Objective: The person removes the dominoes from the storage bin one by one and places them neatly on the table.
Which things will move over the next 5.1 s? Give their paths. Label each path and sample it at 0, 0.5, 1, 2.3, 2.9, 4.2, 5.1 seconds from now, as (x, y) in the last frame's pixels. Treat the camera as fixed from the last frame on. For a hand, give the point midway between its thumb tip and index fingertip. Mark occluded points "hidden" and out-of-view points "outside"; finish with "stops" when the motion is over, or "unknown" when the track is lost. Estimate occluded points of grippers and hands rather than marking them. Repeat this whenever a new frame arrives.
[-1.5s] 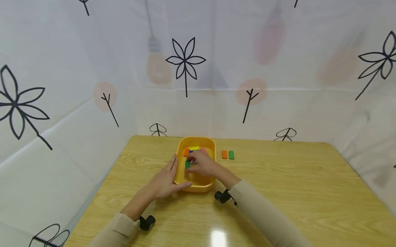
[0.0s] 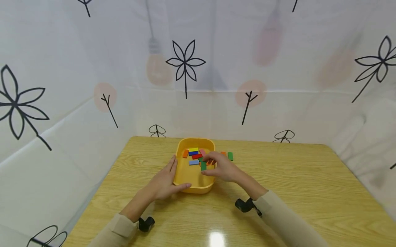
dark green domino: (204, 166) (212, 166) (221, 164) (239, 158) stops
right hand: (207, 169) (215, 168) (226, 167) (244, 159) (243, 157) (247, 156) (242, 162)

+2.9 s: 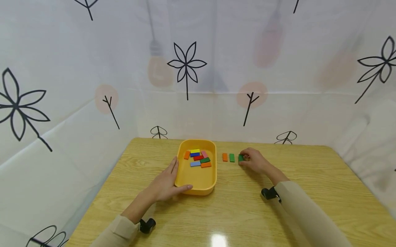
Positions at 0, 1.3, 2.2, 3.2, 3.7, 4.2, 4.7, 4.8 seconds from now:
right hand: (245, 159) (248, 157) (244, 163) (214, 165) (205, 168) (199, 165) stops

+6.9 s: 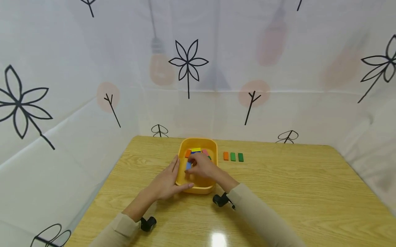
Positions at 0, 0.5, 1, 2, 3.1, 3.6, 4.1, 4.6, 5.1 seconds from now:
light blue domino: (189, 166) (193, 165) (199, 165) (213, 163) (238, 159) (246, 159) stops
right hand: (191, 168) (196, 169) (202, 168) (216, 165) (242, 162) (251, 161) stops

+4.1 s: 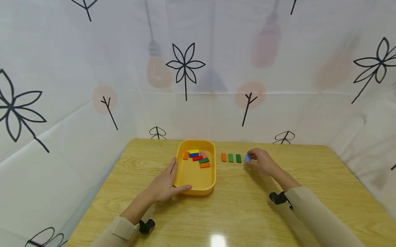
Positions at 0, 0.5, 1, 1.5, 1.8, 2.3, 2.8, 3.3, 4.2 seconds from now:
right hand: (253, 160) (251, 159) (250, 159) (250, 158) (252, 159) (256, 160) (247, 160) (237, 161) (218, 165)

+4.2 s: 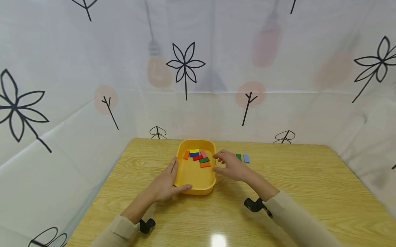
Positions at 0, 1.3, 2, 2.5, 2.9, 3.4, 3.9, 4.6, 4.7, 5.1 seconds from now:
dark green domino: (204, 160) hidden (191, 168) (190, 167) (190, 168) (189, 167) (191, 166) (192, 164) (194, 164) (198, 165)
right hand: (218, 164) (201, 165) (197, 169) (195, 169) (195, 170) (193, 168) (194, 168) (195, 169) (196, 168) (200, 168)

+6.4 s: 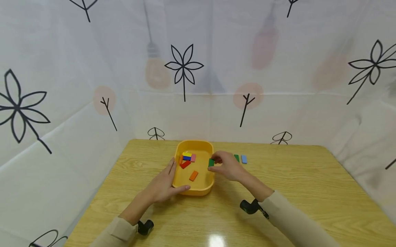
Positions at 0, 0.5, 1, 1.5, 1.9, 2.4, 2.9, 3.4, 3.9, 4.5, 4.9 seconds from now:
dark green domino: (211, 163) (222, 162) (235, 160) (246, 159) (252, 158) stops
right hand: (215, 165) (226, 163) (239, 162) (250, 161) (256, 161) (258, 161) (256, 160) (256, 160) (257, 158) (252, 160) (245, 161)

